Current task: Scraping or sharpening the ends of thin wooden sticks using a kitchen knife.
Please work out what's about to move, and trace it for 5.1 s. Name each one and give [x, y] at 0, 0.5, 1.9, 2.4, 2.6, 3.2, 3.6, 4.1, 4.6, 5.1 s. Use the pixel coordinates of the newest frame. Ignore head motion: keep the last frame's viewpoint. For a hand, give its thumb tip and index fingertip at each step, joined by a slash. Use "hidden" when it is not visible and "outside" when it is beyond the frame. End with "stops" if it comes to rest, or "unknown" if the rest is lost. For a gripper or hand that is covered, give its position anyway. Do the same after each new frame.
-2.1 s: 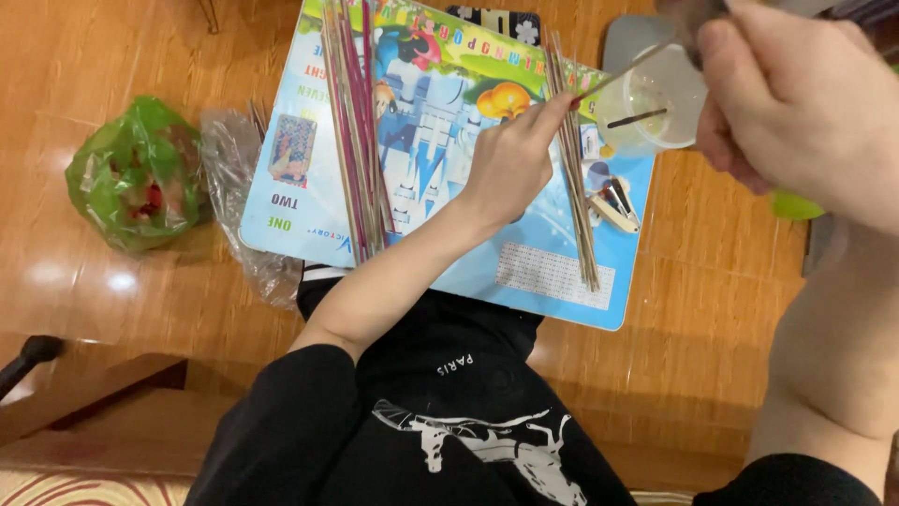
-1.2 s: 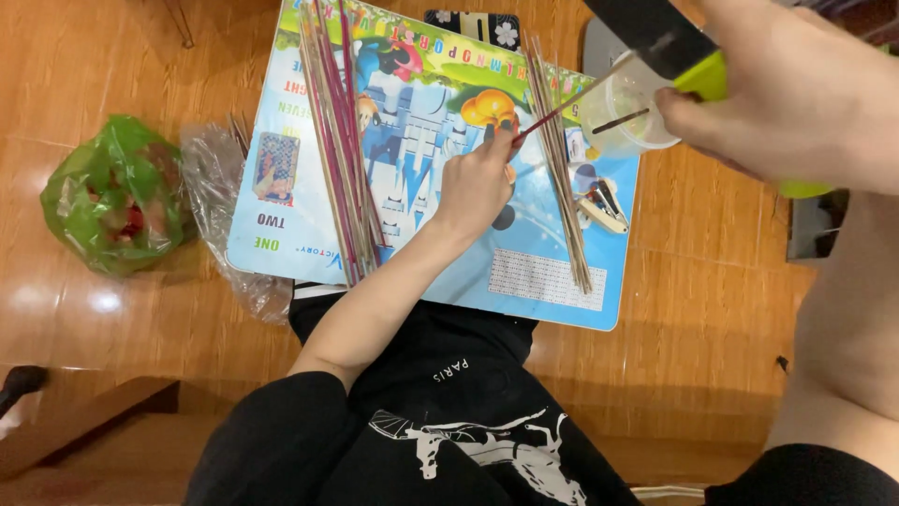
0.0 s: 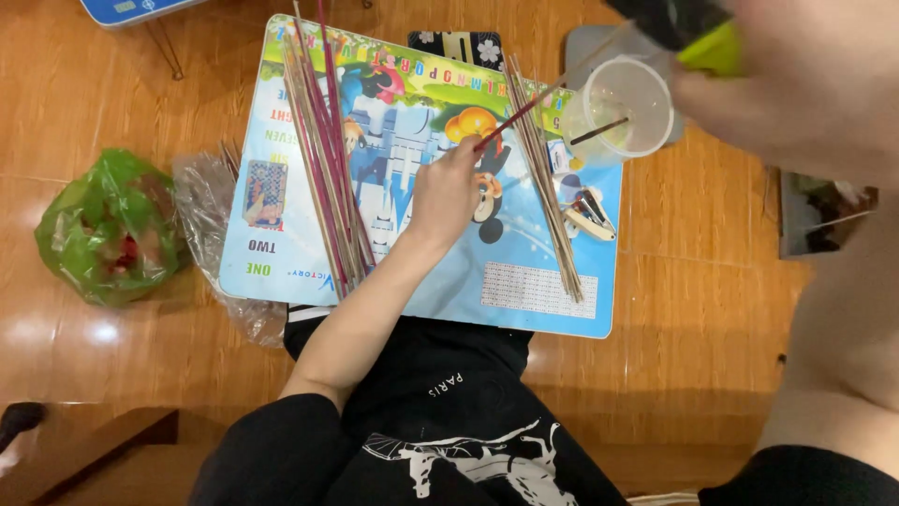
kitchen knife with lime-green handle: [681, 20] [583, 54] [544, 116] [494, 132] [502, 165] [626, 248] [531, 206] [540, 185] [521, 205] [514, 215]
thin red-dyed wooden stick: [523, 111] [526, 124] [547, 90] [445, 206] [416, 126] [517, 172] stops
left hand: [471, 173]/[474, 140] [483, 180]/[480, 165] [542, 107]/[522, 76] [421, 259]/[418, 206] [267, 48]/[260, 75] [481, 83]/[462, 94] [346, 125]/[336, 117] [308, 131]/[293, 121] [288, 128]/[272, 118] [277, 111]/[270, 103]
right hand: [616, 86]/[615, 21] [627, 112]/[615, 12] [470, 137]/[472, 119] [484, 160]/[511, 94] [522, 190]/[538, 132] [613, 271]/[646, 237] [519, 226]/[532, 192] [523, 201]/[530, 183] [512, 227]/[524, 190] [505, 236]/[514, 196]

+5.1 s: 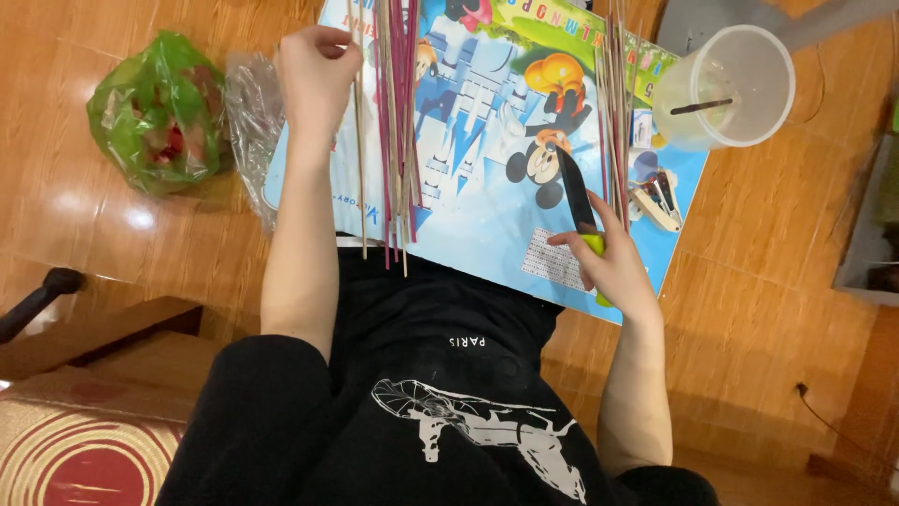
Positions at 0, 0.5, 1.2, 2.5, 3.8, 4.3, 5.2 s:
kitchen knife with lime-green handle: [583, 215] [851, 129] [861, 149] [816, 152] [870, 133] [817, 149] [790, 131]
thin plain wooden stick: [350, 49] [591, 157] [608, 171] [636, 169] [679, 164] stops
left hand: [351, 47]/[346, 36] [574, 175]/[580, 158] [585, 183]/[587, 163] [596, 204]/[655, 140] [659, 182]/[681, 151] [660, 189]/[682, 162] [660, 189]/[693, 151]
right hand: [568, 236]/[587, 193] [754, 123]/[848, 50] [715, 149]/[844, 77] [683, 164]/[841, 57] [850, 143]/[876, 64] [873, 159]/[750, 133] [819, 148]/[768, 201]

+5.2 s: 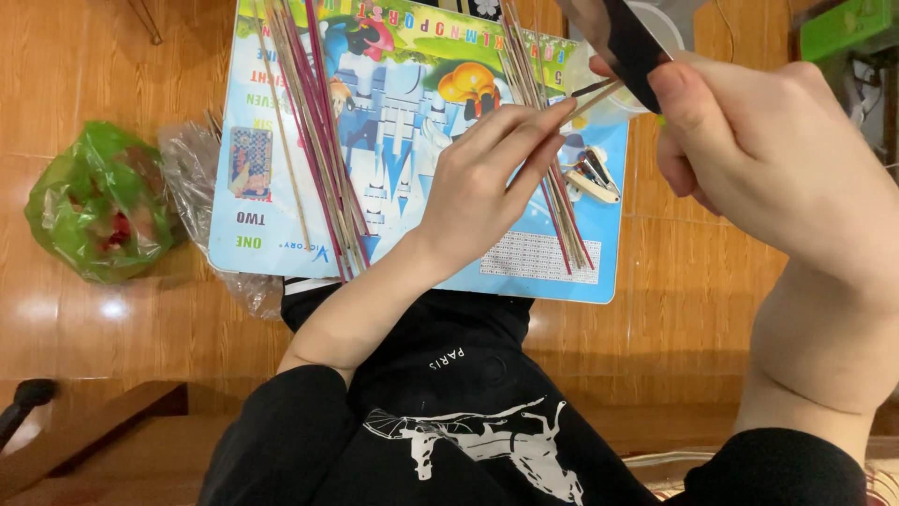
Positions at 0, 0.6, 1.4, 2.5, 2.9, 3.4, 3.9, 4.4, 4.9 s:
kitchen knife with lime-green handle: [639, 63] [605, 31] outside outside outside [662, 19] [647, 9] [627, 5] [634, 14]
thin plain wooden stick: [565, 121] [559, 95] [549, 90] [557, 71] [546, 81] [549, 99] [544, 99] [540, 87] [535, 94]
left hand: [556, 142]/[571, 101] [548, 128]/[550, 87] [510, 125]/[526, 106] [514, 114]/[524, 90] [516, 127]/[522, 114] [519, 139]/[527, 129] [512, 140]/[521, 122] [491, 142]/[510, 125] [502, 155]/[493, 99]
right hand: [660, 72]/[645, 131] [631, 51]/[655, 121] [678, 24]/[664, 50] [696, 28]/outside [654, 57]/outside [662, 69]/outside [687, 68]/outside [666, 61]/outside [669, 74]/outside

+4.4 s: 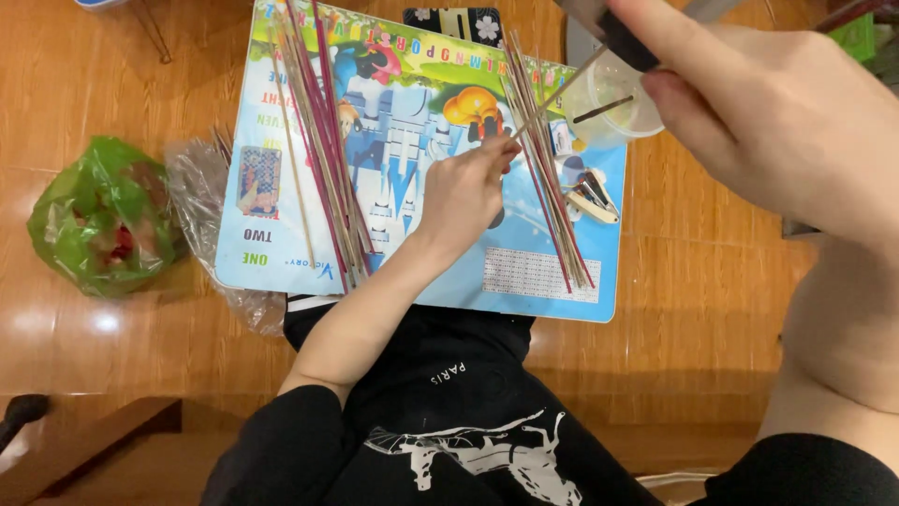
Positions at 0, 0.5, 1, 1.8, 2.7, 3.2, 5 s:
kitchen knife with lime-green handle: [625, 39] [631, 48] [647, 30] [644, 28] [606, 36] [586, 58] [583, 164]
thin plain wooden stick: [541, 111] [536, 118] [541, 122] [544, 124] [502, 124] [492, 136] outside
left hand: [494, 162]/[513, 146] [504, 174]/[496, 122] [482, 184]/[489, 165] [485, 189]/[488, 180] [465, 191]/[479, 173] [466, 185]/[474, 166] outside
right hand: [660, 90]/outside [663, 101]/outside [666, 90]/outside [662, 103]/outside [637, 112]/outside [595, 117]/outside [575, 194]/[631, 139]

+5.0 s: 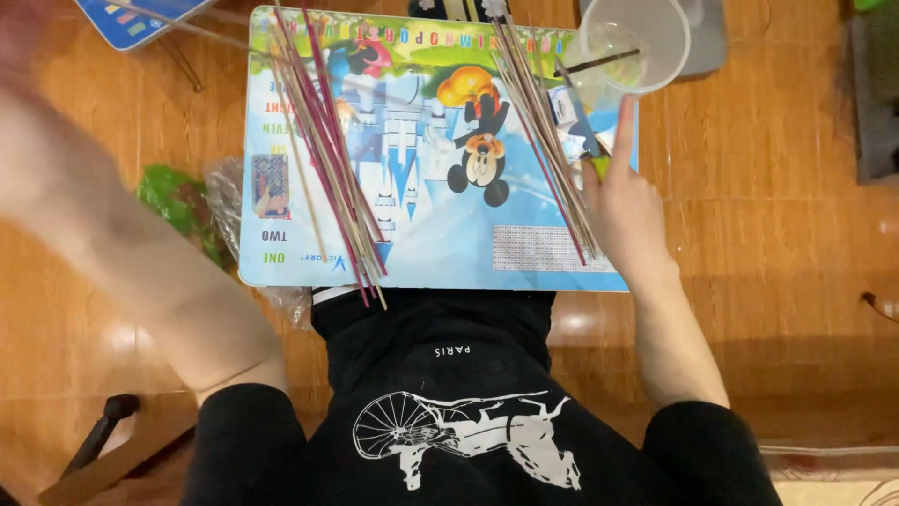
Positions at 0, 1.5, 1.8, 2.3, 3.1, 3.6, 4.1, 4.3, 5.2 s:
kitchen knife with lime-green handle: [587, 136] [551, 181] [506, 222] [505, 228] [502, 225] [629, 35] [610, 19] [611, 31] [585, 80]
thin plain wooden stick: [296, 157] hidden hidden hidden [273, 150] [463, 123] [486, 128] [497, 112] [513, 117]
left hand: outside/[109, 6] [311, 143]/[295, 126] [296, 151]/[283, 128] [298, 156]/[272, 131] [310, 153]/[289, 126] [470, 181]/[472, 153] [495, 153]/[480, 100] [517, 138]/[514, 96] [530, 138]/[531, 103]
right hand: [584, 168]/[635, 102] [549, 202]/[579, 154] [508, 243]/[523, 190] [506, 251]/[518, 198] [507, 249]/[521, 194] [564, 91]/outside [540, 72]/outside [546, 77]/outside [587, 125]/[575, 81]

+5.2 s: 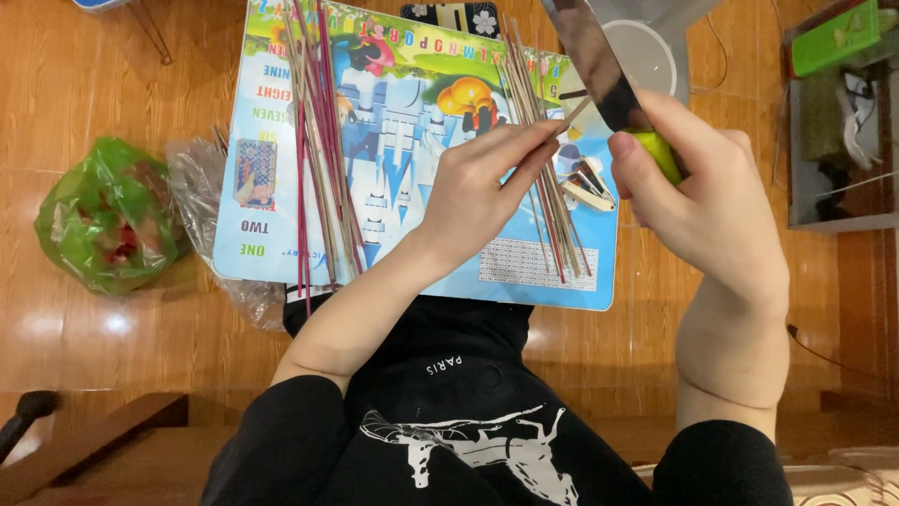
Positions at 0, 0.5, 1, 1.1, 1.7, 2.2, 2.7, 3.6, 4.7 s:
kitchen knife with lime-green handle: [618, 101] [618, 102] [624, 98] [623, 98] [622, 97] [620, 97] [609, 90] [597, 85] [564, 86]
thin plain wooden stick: [562, 128] [559, 129] [562, 135] [563, 136] [565, 139] [566, 139] [569, 139] [544, 153] [528, 150]
left hand: [551, 151]/[558, 117] [551, 152]/[558, 120] [554, 155]/[561, 124] [555, 157]/[562, 125] [557, 159]/[567, 128] [556, 159]/[566, 129] [559, 155]/[566, 125] [514, 190]/[521, 146] [488, 189]/[496, 168]
right hand: [616, 144]/[607, 101] [616, 147]/[602, 115] [660, 106]/[603, 110] [660, 107]/[607, 126] [652, 106]/[611, 132] [651, 109]/[602, 111] [638, 111]/[629, 91] [635, 152]/[609, 38] [628, 150]/[572, 49]

